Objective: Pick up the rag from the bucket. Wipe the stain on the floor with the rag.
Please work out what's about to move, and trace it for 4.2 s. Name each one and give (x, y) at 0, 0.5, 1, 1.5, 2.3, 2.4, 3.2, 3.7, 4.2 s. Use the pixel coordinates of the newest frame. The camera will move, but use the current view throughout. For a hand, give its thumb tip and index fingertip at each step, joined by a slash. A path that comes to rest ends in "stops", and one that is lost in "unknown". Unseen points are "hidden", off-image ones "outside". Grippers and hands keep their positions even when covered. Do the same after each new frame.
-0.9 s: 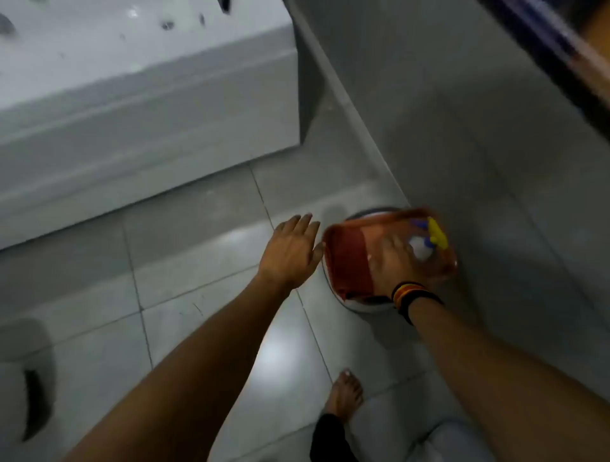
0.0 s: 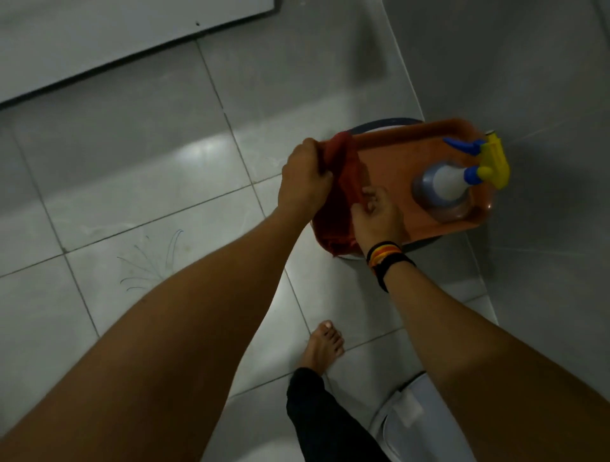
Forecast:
red folded rag: (340, 193) (168, 324) (194, 349) (199, 317) (174, 332) (196, 321) (175, 251) (167, 251) (188, 305)
left hand: (328, 167)/(321, 151) (146, 329)/(144, 310) (202, 371)/(199, 368) (129, 334)/(114, 323) (124, 326)/(103, 317) (124, 326)/(103, 317) (111, 300)/(92, 289) (111, 300)/(92, 289) (98, 311)/(81, 298)
right hand: (358, 207)/(360, 196) (209, 299)/(220, 277) (206, 308)/(210, 298) (187, 311)/(196, 290) (169, 341)/(155, 325) (193, 326)/(184, 307) (171, 243)/(175, 223) (162, 245)/(166, 224) (184, 307)/(185, 285)

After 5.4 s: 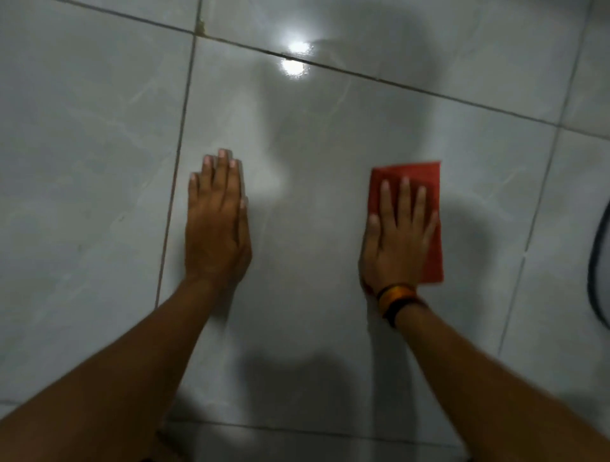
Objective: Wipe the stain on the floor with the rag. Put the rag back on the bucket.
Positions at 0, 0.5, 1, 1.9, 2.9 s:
red folded rag: (405, 225) (407, 137) (306, 235) (339, 259) outside
left hand: (236, 197)/(228, 155) (249, 206)/(238, 168) (238, 207)/(233, 170) (295, 269)/(296, 276) unknown
right hand: (377, 216)/(392, 184) (378, 134)/(387, 98) (259, 221)/(285, 189) (366, 256)/(380, 250) outside

